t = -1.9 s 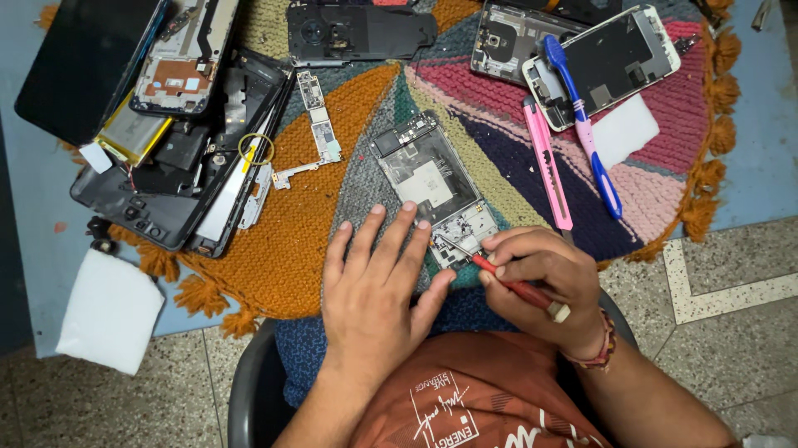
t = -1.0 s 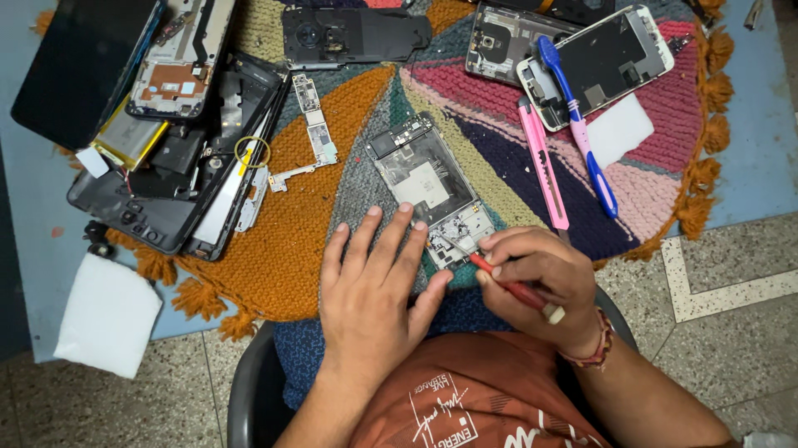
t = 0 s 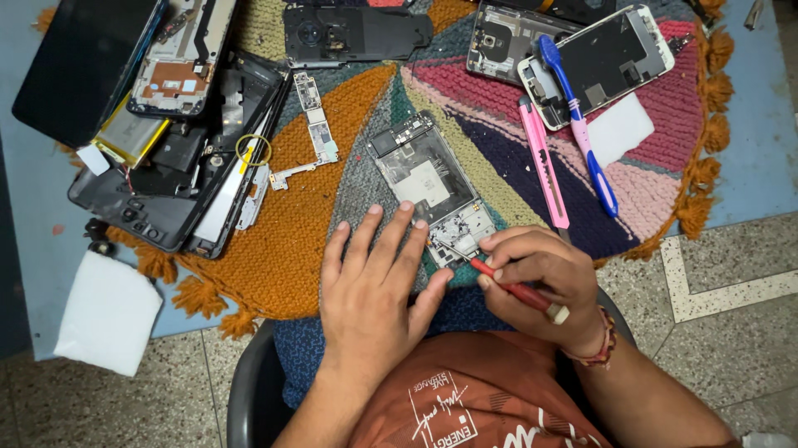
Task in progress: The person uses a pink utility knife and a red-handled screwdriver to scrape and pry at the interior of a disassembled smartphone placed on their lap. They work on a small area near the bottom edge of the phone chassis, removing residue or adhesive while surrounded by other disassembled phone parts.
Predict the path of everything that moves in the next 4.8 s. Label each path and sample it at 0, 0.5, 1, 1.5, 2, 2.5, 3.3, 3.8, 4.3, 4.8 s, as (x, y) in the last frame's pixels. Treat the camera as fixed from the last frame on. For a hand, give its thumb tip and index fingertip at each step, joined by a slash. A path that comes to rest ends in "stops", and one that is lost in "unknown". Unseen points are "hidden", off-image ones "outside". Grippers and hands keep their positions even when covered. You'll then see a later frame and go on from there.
red-handled screwdriver: (501, 277) (501, 272) (501, 277) (500, 274) (497, 273) (493, 271) (498, 271) (508, 272) (503, 263) (469, 251)
right hand: (480, 280)/(503, 275) (483, 278)/(500, 271) (480, 279)/(501, 274) (480, 278)/(502, 274) (477, 278)/(497, 271) (471, 275)/(494, 269) (479, 278)/(500, 271) (484, 273)/(503, 270) (467, 252)/(462, 234) (434, 253)/(429, 236)

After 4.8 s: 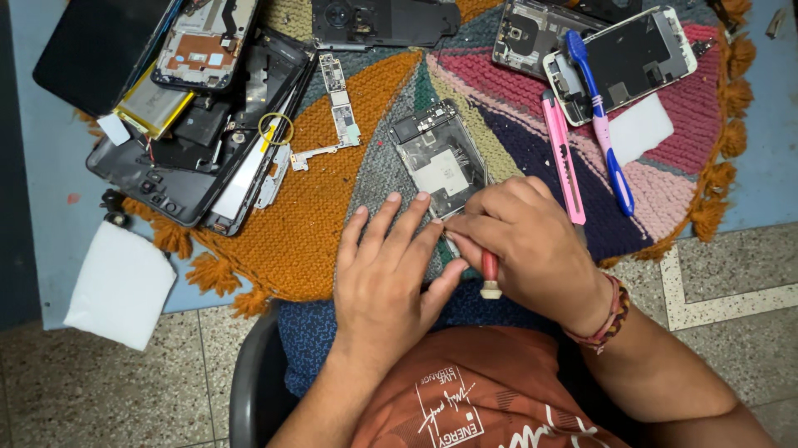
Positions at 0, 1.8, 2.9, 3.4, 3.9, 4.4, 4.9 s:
red-handled screwdriver: (490, 243) (522, 226) (525, 215) (526, 218) (531, 219) (522, 225) (515, 224)
right hand: (454, 243)/(450, 225) (485, 236)/(482, 221) (491, 228)/(485, 207) (486, 227)/(489, 209) (490, 222)/(493, 207) (481, 225)/(487, 211) (482, 216)/(493, 214)

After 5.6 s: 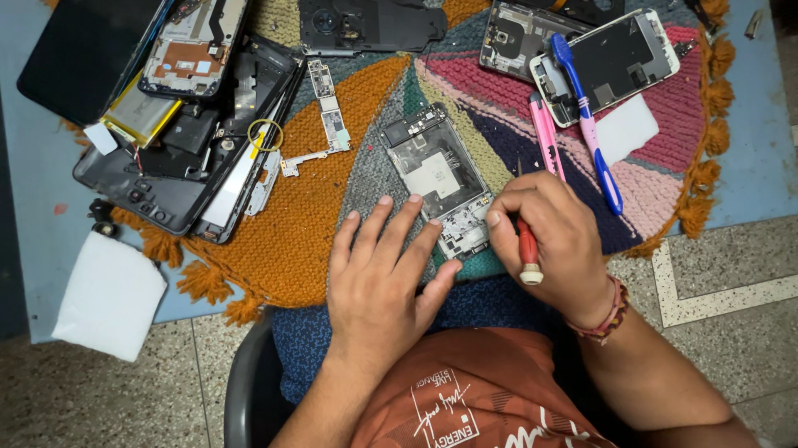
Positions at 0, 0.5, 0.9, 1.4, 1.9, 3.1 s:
red-handled screwdriver: (525, 224) (519, 222) (518, 222) (516, 222) (518, 222) (541, 246)
right hand: (488, 212)/(498, 209) (482, 213)/(492, 209) (481, 213)/(491, 209) (480, 216)/(489, 211) (492, 217)/(492, 205) (511, 217)/(506, 209)

